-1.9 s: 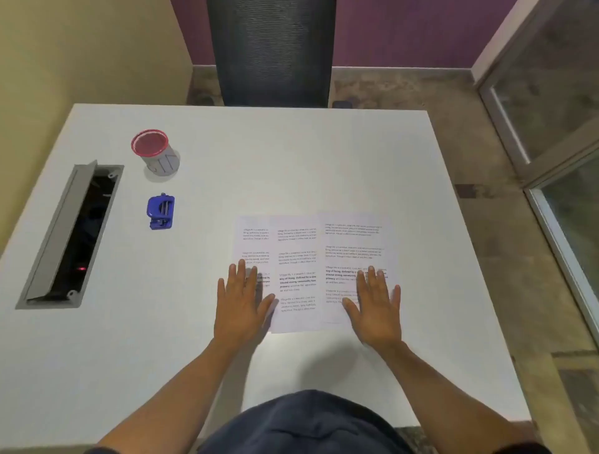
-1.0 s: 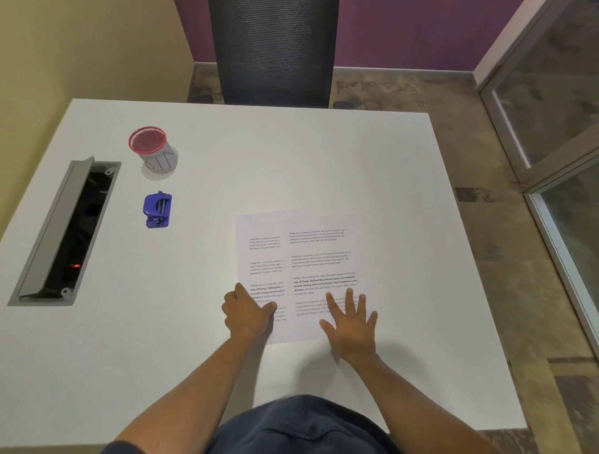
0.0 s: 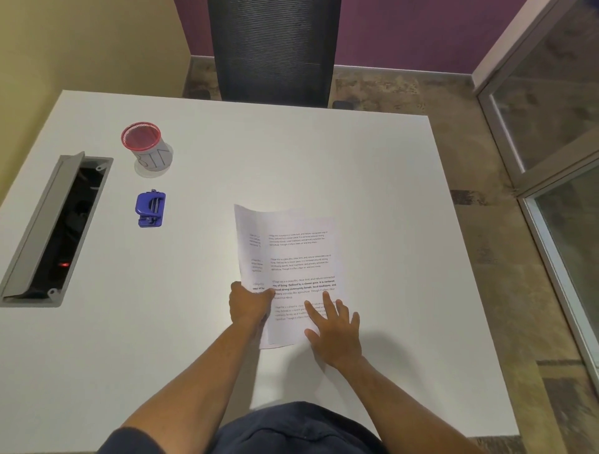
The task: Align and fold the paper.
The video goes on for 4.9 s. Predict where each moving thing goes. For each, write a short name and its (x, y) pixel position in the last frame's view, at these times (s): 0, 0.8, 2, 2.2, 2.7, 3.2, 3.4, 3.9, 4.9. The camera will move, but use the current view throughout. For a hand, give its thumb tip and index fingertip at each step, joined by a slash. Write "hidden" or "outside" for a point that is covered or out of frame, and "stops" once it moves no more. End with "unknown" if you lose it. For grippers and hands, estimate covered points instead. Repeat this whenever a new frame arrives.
stack of printed white paper sheets: (292, 275) (294, 279) (304, 267) (301, 273) (300, 240) (298, 259) (300, 264) (299, 262) (298, 238)
left hand: (274, 291)/(254, 288) (277, 297)/(274, 265) (267, 280)/(268, 242) (260, 275)/(251, 255) (261, 255)/(249, 235) (260, 259)/(245, 236) (264, 269)/(256, 255) (271, 268)/(261, 250) (269, 254)/(263, 234)
right hand: (309, 348)/(312, 317) (314, 320)/(318, 297) (336, 285)/(336, 270) (340, 274)/(344, 258) (345, 255)/(349, 237) (335, 268)/(343, 248) (332, 276)/(336, 260) (327, 279)/(331, 259) (341, 291)/(339, 276)

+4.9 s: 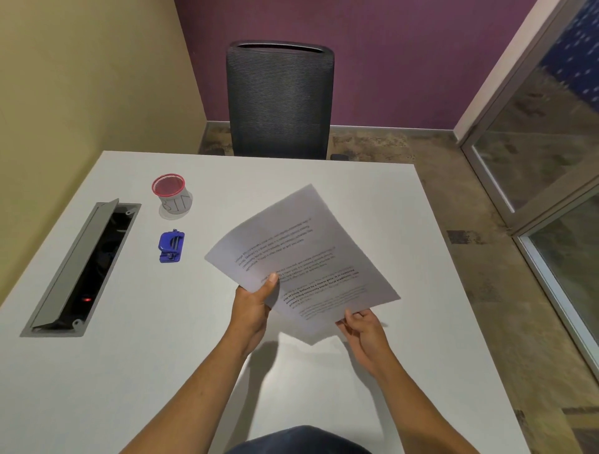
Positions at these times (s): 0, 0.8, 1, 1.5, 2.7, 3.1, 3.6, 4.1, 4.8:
stack of printed white paper sheets: (302, 264) (306, 281) (306, 268) (304, 281) (326, 271) (340, 273) (334, 265) (311, 256) (305, 257)
left hand: (278, 276)/(273, 258) (254, 289)/(249, 274) (253, 284)/(246, 269) (252, 284)/(249, 278) (268, 270)/(268, 263) (274, 277)/(277, 265) (271, 298)/(268, 283) (270, 264)/(258, 252) (272, 259)/(266, 243)
right hand: (343, 314)/(341, 300) (365, 299)/(359, 288) (360, 294)/(359, 283) (354, 301)/(355, 290) (359, 317)/(369, 306) (361, 292)/(360, 274) (358, 281)/(364, 264) (339, 269)/(343, 258) (339, 266)/(336, 256)

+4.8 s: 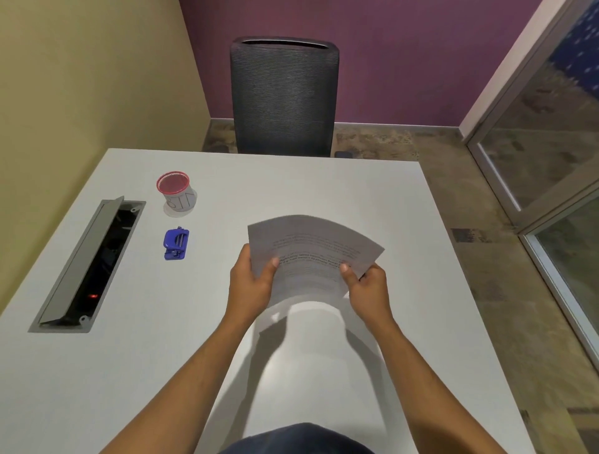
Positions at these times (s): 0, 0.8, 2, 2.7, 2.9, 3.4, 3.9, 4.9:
stack of printed white paper sheets: (310, 256) (311, 261) (313, 273) (304, 279) (310, 269) (328, 258) (310, 264) (282, 282)
left hand: (277, 257)/(271, 241) (275, 264)/(270, 252) (256, 266)/(255, 252) (253, 278)/(254, 276) (254, 265)/(253, 257) (267, 282)/(267, 269) (274, 266)/(272, 247) (242, 268)/(242, 261)
right hand: (344, 264)/(341, 255) (353, 302)/(379, 283) (366, 284)/(366, 268) (352, 294)/(352, 284) (361, 289)/(376, 272) (365, 276)/(364, 264) (347, 269)/(350, 258) (310, 289)/(312, 273)

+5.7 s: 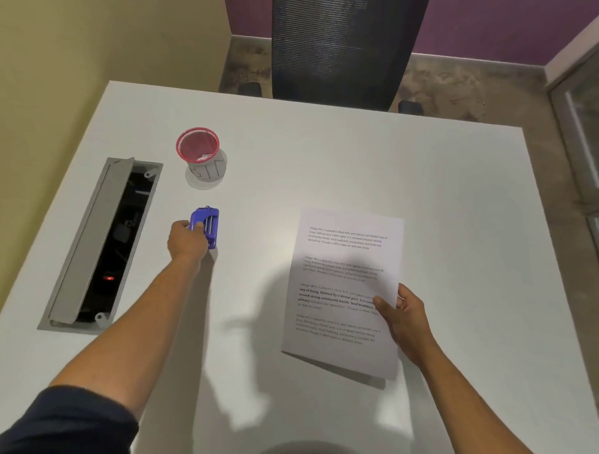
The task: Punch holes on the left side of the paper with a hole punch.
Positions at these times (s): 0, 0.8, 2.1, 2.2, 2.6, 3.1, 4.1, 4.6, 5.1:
stack of printed white paper sheets: (346, 290) (377, 311) (377, 311) (373, 308) (366, 307) stops
blue hole punch: (204, 227) (273, 268) (316, 297) stops
left hand: (197, 223)/(190, 226) (264, 265)/(265, 274) (310, 294)/(308, 305) (310, 295)/(308, 305) (311, 295)/(309, 306) (310, 295)/(307, 295) (313, 264)/(308, 281) (301, 273)/(302, 281) (300, 278)/(302, 282)
right hand: (375, 298)/(374, 286) (410, 319)/(410, 304) (407, 319)/(406, 309) (405, 317)/(403, 306) (397, 313)/(397, 307) (402, 311)/(396, 306) stops

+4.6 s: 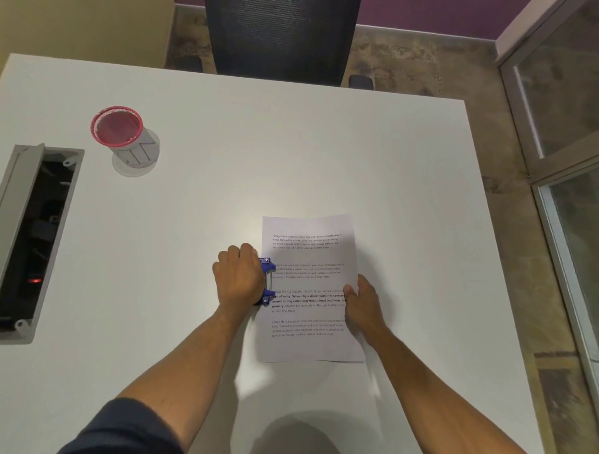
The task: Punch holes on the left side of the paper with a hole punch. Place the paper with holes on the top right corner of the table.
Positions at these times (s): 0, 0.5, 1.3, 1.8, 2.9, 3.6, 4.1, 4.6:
stack of printed white paper sheets: (309, 286) (309, 287) (335, 292) (354, 306) (431, 206) (431, 159) (432, 151) (445, 146)
left hand: (244, 259)/(246, 266) (245, 264)/(247, 267) (255, 252)/(245, 260) (320, 312)/(305, 280) (409, 200)/(399, 184) (416, 155)/(408, 136) (416, 149)/(408, 136) (415, 153)/(398, 142)
right hand: (348, 285)/(343, 283) (349, 287)/(343, 284) (373, 297)/(366, 292) (396, 320)/(392, 301) (470, 229)/(475, 216) (470, 175)/(479, 160) (470, 169)/(475, 157) (476, 176)/(476, 165)

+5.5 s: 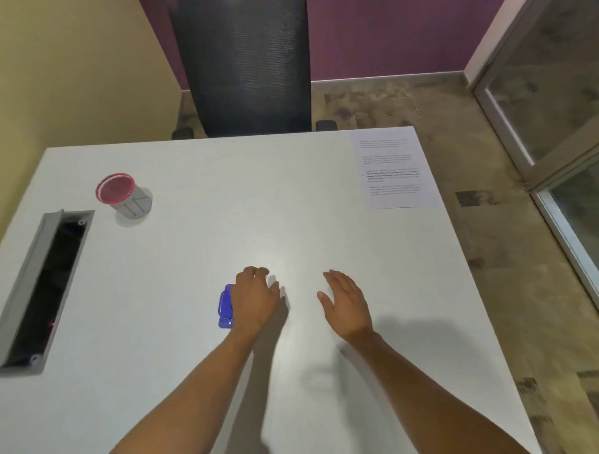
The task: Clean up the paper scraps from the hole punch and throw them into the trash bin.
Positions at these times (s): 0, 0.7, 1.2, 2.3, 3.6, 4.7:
blue hole punch: (229, 306) (231, 307) (221, 301) (203, 304) stops
tiny round paper scrap: hidden hidden (237, 324) hidden hidden (278, 320)
left hand: (272, 282)/(265, 273) (227, 307)/(222, 297) (211, 299)/(212, 296) (229, 335)/(228, 339) (225, 334)/(232, 330) (245, 303)/(250, 307)
right hand: (321, 291)/(326, 273) (287, 339)/(302, 306) (287, 339)/(302, 307) (287, 338)/(302, 306) (318, 302)/(293, 310) (300, 300)/(272, 308)

